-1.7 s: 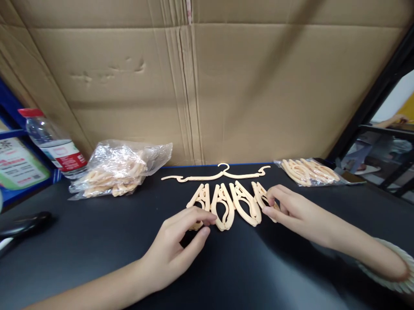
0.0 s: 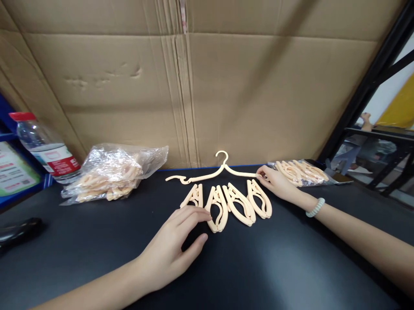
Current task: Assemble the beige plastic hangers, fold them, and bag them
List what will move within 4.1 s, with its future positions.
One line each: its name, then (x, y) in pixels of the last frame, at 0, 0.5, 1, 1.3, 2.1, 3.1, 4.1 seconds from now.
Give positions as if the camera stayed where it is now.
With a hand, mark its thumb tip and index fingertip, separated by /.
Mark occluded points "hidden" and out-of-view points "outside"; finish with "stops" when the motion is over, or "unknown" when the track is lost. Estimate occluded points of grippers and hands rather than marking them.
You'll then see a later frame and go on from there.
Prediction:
beige folding hanger: (222, 170) (238, 147) (213, 183) (218, 182) (217, 182) (211, 224) (220, 253)
left hand: (202, 233)/(214, 222) (185, 202)/(181, 187) (186, 202)/(192, 190) (188, 204)/(190, 193) (188, 202)/(189, 193) (203, 216)/(200, 210) (212, 226)/(215, 212)
right hand: (257, 175)/(257, 177) (286, 164)/(288, 163) (265, 184)/(263, 184) (271, 182)/(265, 180) (263, 188)/(255, 179) (250, 251)/(229, 220) (257, 302)/(218, 254)

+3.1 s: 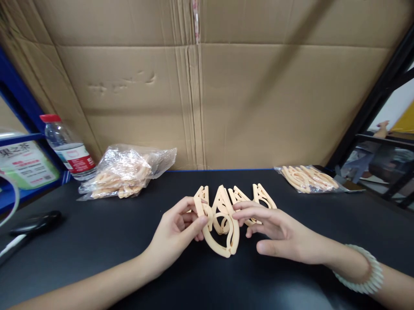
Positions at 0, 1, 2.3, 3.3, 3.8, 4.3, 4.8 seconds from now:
beige folding hanger: (220, 224) (228, 253) (203, 222) (179, 202) (187, 178) stops
beige folding hanger: (263, 198) (263, 198) (263, 198) (265, 197) (256, 175) stops
beige folding hanger: (242, 200) (242, 200) (242, 200) (243, 202) (237, 176) stops
beige folding hanger: (223, 211) (223, 211) (223, 211) (223, 211) (222, 179) stops
beige folding hanger: (201, 197) (201, 197) hidden (203, 205) (205, 177) stops
left hand: (212, 216)/(208, 211) (220, 226)/(223, 214) (198, 197)/(198, 189) (210, 249)/(211, 211) (219, 200)/(214, 181) (207, 235)/(218, 216) (200, 232)/(217, 216)
right hand: (258, 253)/(237, 221) (265, 304)/(226, 253) (262, 274)/(236, 218) (249, 256)/(233, 215) (234, 198)/(230, 182) (241, 198)/(236, 202) (246, 199)/(238, 203)

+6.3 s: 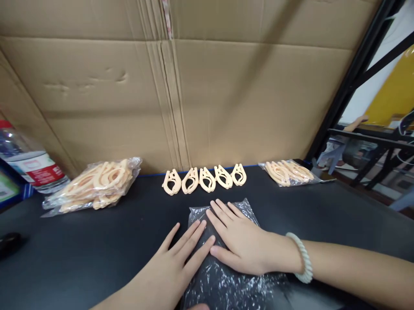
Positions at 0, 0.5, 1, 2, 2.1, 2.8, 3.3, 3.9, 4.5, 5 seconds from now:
beige folding hanger: (239, 175) (239, 175) (237, 174) (246, 178) (247, 179) (247, 256) (228, 215) (226, 223) stops
beige folding hanger: (223, 177) (223, 177) (223, 177) (223, 177) (223, 177) (223, 177) (223, 177) (223, 177) (224, 178) (242, 186)
clear plastic bag: (226, 254) (225, 247) (225, 247) (218, 240) (216, 240) (218, 241) (214, 241) (218, 245) stops
left hand: (211, 308)/(217, 240) (195, 268)/(210, 229) (190, 284)/(220, 280) (192, 288)/(228, 262) (192, 285)/(226, 256) (193, 287)/(225, 253) (195, 285)/(228, 252) (197, 292)/(227, 261) (196, 295)/(227, 263) (198, 286)/(220, 267)
right hand: (210, 252)/(206, 213) (241, 195)/(230, 188) (244, 182)/(235, 175) (257, 176)/(251, 178) (259, 173)/(253, 174) (268, 247)/(264, 240) (236, 246)/(242, 254) (243, 189)/(232, 183) (233, 176)/(215, 173) (260, 189)/(247, 183)

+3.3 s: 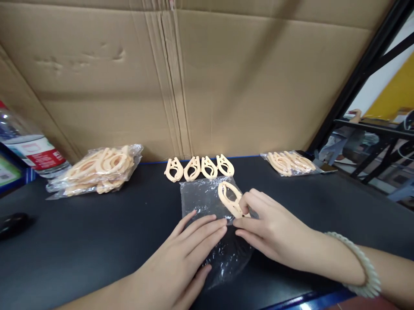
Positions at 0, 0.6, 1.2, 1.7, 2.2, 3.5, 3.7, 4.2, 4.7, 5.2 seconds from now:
beige folding hanger: (225, 165) (225, 165) (225, 167) (244, 175) (246, 165) (199, 210) (198, 204) (197, 200) stops
left hand: (199, 262)/(231, 233) (201, 268)/(230, 241) (200, 270)/(230, 243) (202, 263)/(223, 247) (201, 263)/(224, 248) (197, 271)/(228, 234) (198, 271)/(227, 235) (199, 266)/(225, 232) stops
right hand: (239, 228)/(244, 236) (246, 177)/(234, 171) (234, 165)/(217, 162) (262, 178)/(249, 172) (259, 160)/(254, 157) outside/(194, 262) outside/(199, 242) (219, 309)/(211, 242) (251, 227)/(227, 207) (234, 222)/(220, 210)

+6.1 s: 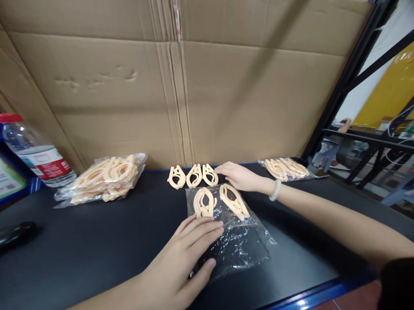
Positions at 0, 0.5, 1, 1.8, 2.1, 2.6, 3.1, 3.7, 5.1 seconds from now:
beige folding hanger: (234, 201) (234, 201) (234, 201) (234, 201) (234, 201) (234, 201) (234, 201) (256, 204) (240, 201)
beige folding hanger: (204, 205) (204, 205) (204, 205) (204, 205) (204, 205) (204, 205) (204, 205) (230, 210) (209, 203)
beige folding hanger: (210, 176) (223, 176) (252, 183) (229, 211) (218, 206) (230, 217) (229, 223) (248, 249) (234, 202)
clear plastic bag: (228, 230) (225, 229) (226, 228) (213, 221) (208, 216) (215, 224) (221, 223) (245, 242) (228, 225)
left hand: (208, 258)/(229, 233) (201, 257)/(226, 231) (205, 255)/(229, 229) (203, 254)/(225, 223) (201, 251)/(225, 222) (198, 258)/(229, 229) (199, 257)/(230, 228) (200, 265)/(229, 230) (201, 268)/(227, 229)
right hand: (228, 176)/(213, 174) (232, 173)/(225, 173) (268, 178)/(260, 179) (255, 244)/(239, 238) (232, 241)/(223, 233) (241, 220)/(230, 214) (257, 209)/(253, 214) (275, 254)/(265, 276) (232, 227)/(229, 223)

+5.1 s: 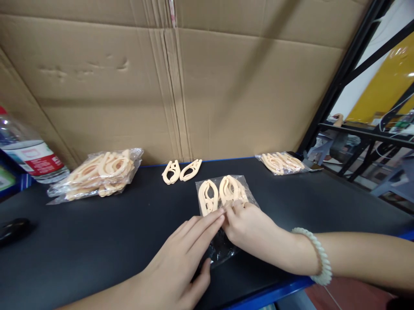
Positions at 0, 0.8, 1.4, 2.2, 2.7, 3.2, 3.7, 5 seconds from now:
beige folding hanger: (171, 172) (171, 172) (171, 172) (171, 172) (171, 172) (171, 172) (171, 172) (254, 192)
beige folding hanger: (190, 171) (190, 171) (190, 171) (194, 169) (241, 174) (227, 211) (203, 195) (203, 195)
clear plastic bag: (224, 217) (229, 217) (232, 220) (230, 223) (233, 224) (227, 219) (226, 222) (231, 220)
left hand: (199, 258)/(224, 221) (201, 249)/(220, 214) (205, 238)/(214, 214) (198, 255)/(218, 248) (202, 247)/(221, 238) (199, 235)/(219, 214) (197, 241)/(216, 231) (198, 237)/(215, 231)
right hand: (229, 220)/(225, 216) (253, 227)/(241, 224) (265, 240)/(253, 239) (206, 169)/(199, 167) (259, 172)/(245, 167) (237, 242)/(226, 239) (220, 188)/(212, 199) (272, 179)/(265, 173)

